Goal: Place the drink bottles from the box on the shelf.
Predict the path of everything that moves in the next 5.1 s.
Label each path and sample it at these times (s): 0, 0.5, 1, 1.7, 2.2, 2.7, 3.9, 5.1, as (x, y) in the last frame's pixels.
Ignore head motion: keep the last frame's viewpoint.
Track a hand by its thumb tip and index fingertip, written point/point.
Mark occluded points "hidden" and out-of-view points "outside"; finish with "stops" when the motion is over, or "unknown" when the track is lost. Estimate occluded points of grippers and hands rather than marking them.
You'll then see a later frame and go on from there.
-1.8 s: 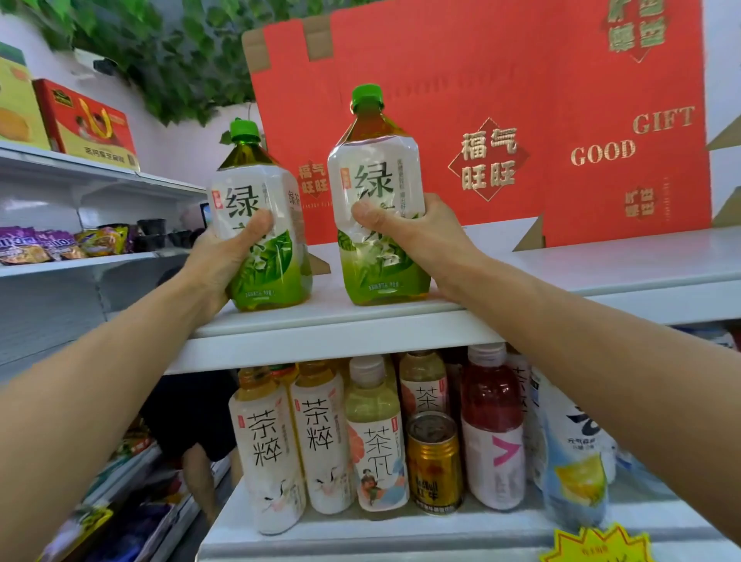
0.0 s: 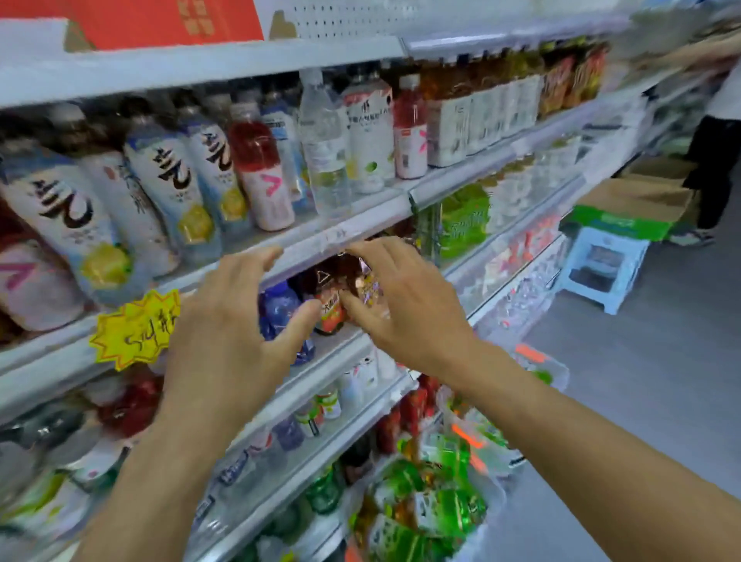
white-label green tea bottle: hidden (499, 406) (499, 406) (499, 406) (499, 406) (508, 408) (507, 302) (443, 328)
white-label green tea bottle: hidden (520, 366) (520, 366) (520, 366) (518, 368) (523, 371) (538, 288) (493, 283)
left hand: (317, 295)/(279, 246) (505, 362)/(470, 335) (506, 372)/(490, 377) (485, 387)/(476, 395) (473, 389)/(471, 401) (501, 376)/(478, 390) (486, 287)/(471, 289) (355, 277)/(380, 279)
right hand: (348, 297)/(351, 250) (549, 339)/(545, 311) (570, 379)/(574, 366) (535, 371)/(535, 358) (524, 388)/(528, 361) (526, 384)/(533, 367) (551, 286)/(527, 291) (504, 257)/(465, 284)

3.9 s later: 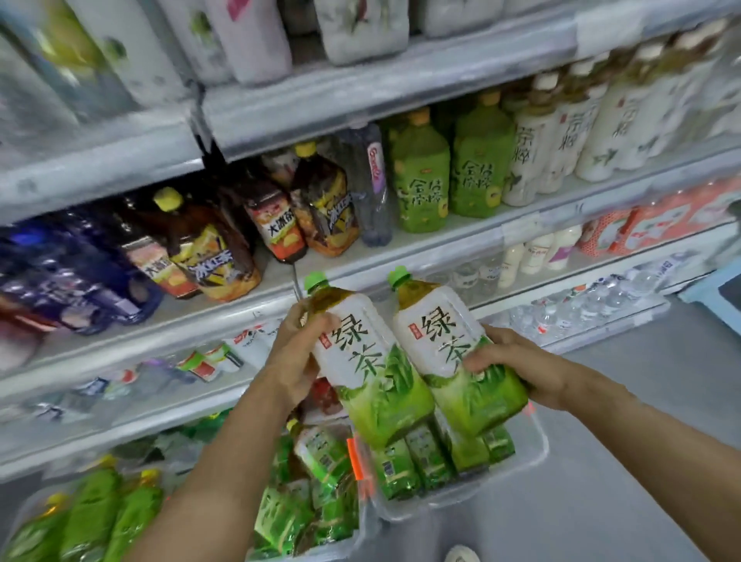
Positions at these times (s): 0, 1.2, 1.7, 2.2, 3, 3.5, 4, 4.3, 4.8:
white-label green tea bottle: (365, 362) outside outside hidden hidden hidden hidden hidden hidden
white-label green tea bottle: (455, 353) outside outside hidden hidden hidden hidden hidden hidden
left hand: (345, 321)/(334, 310) outside unknown
right hand: (465, 370)/(442, 348) outside unknown

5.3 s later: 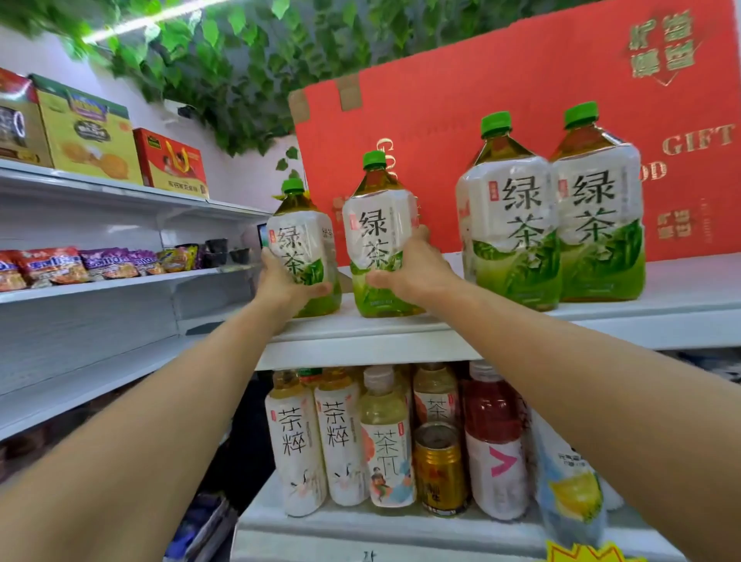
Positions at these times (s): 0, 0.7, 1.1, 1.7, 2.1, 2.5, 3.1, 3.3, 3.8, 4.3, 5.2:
white-label green tea bottle: (383, 241) (370, 245) (368, 246) (368, 246) (373, 246) (376, 247) (369, 248) stops
white-label green tea bottle: (509, 222) (509, 222) (509, 222) (509, 222) (509, 222) (509, 222) (509, 222) (500, 225) (397, 242) (366, 246) (369, 246)
left hand: (332, 286)/(273, 252) (337, 285)/(283, 251) (338, 284)/(281, 249) (337, 283)/(282, 250) (337, 284)/(284, 251) (338, 285)/(285, 249) (334, 283)/(266, 251) (336, 282)/(266, 249) (342, 286)/(278, 249) (339, 288)/(290, 256) (378, 263)/(332, 217)
right hand: (366, 276)/(419, 227) (361, 277)/(401, 237) (360, 276)/(398, 238) (360, 275)/(400, 238) (365, 273)/(404, 236) (369, 276)/(400, 246) (468, 245)/(541, 186) (465, 253)/(550, 190) (377, 271)/(420, 226) (360, 276)/(393, 238) (546, 215)/(617, 145)

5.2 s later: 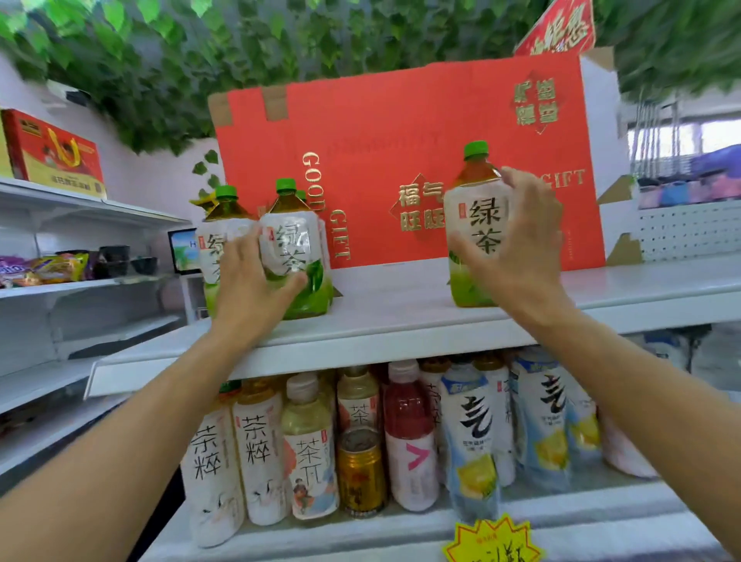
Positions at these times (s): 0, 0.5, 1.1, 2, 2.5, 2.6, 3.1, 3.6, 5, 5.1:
white-label green tea bottle: (482, 232) (448, 235) (254, 254) (205, 254) (180, 271) stops
left hand: (304, 272)/(256, 223) (418, 260)/(359, 225) (291, 268)/(220, 226) (246, 306)/(138, 245) (517, 469)/(442, 374) (659, 539)/(568, 440) outside outside outside outside
right hand: (453, 230)/(504, 175) (448, 283)/(469, 249) (307, 323)/(301, 267) (322, 309)/(330, 307) (617, 477)/(607, 402) outside unknown

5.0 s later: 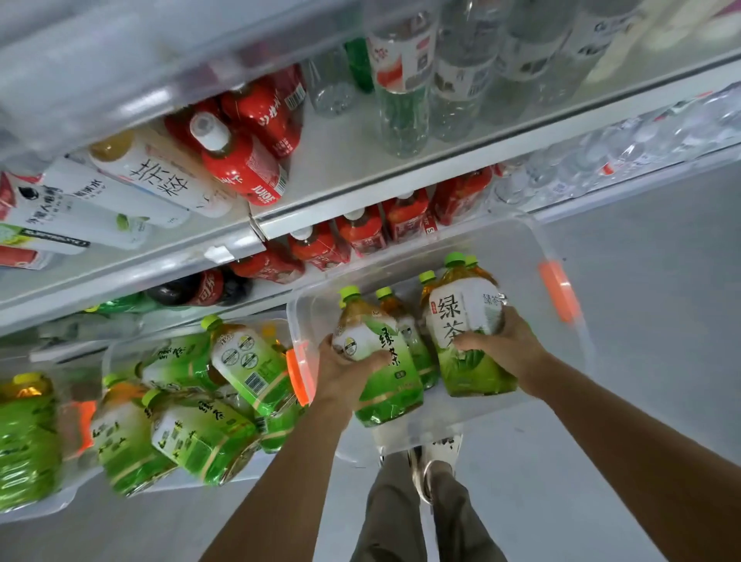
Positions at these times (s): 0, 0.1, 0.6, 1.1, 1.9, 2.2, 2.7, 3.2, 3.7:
green-label green tea bottle: (376, 362) (385, 362) (362, 375) (299, 420) hidden hidden hidden hidden hidden
white-label green tea bottle: (470, 328) (467, 333) (490, 328) (595, 395) hidden hidden hidden hidden hidden
left hand: (393, 354)/(342, 335) (401, 362)/(361, 344) (361, 374)/(347, 349) (288, 423)/(291, 387) unknown
right hand: (453, 349)/(470, 317) (456, 355)/(467, 319) (481, 346)/(485, 316) (591, 383)/(585, 368) unknown

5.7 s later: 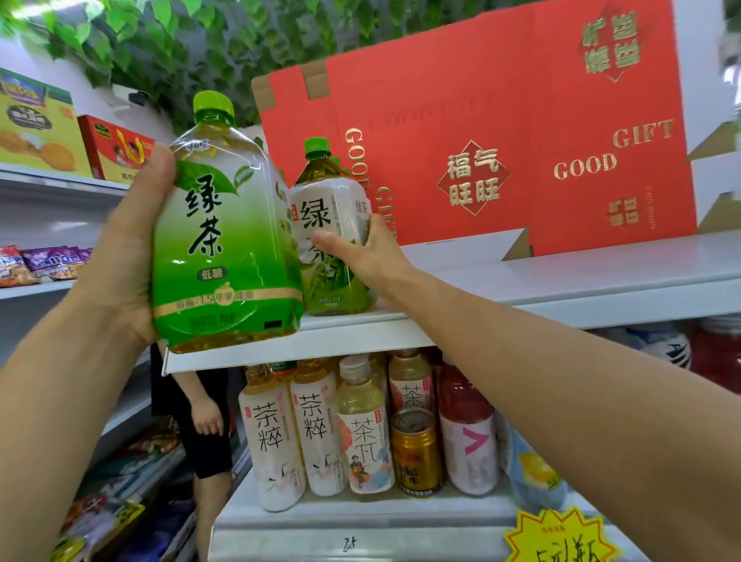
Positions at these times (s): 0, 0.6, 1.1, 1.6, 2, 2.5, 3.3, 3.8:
green-label green tea bottle: hidden (318, 220) (447, 218) (427, 225) (433, 222) (478, 239) hidden hidden
right hand: (312, 235)/(351, 219) (316, 202)/(324, 203) (427, 231)/(454, 199) (410, 239)/(435, 212) (430, 232)/(471, 185) outside unknown

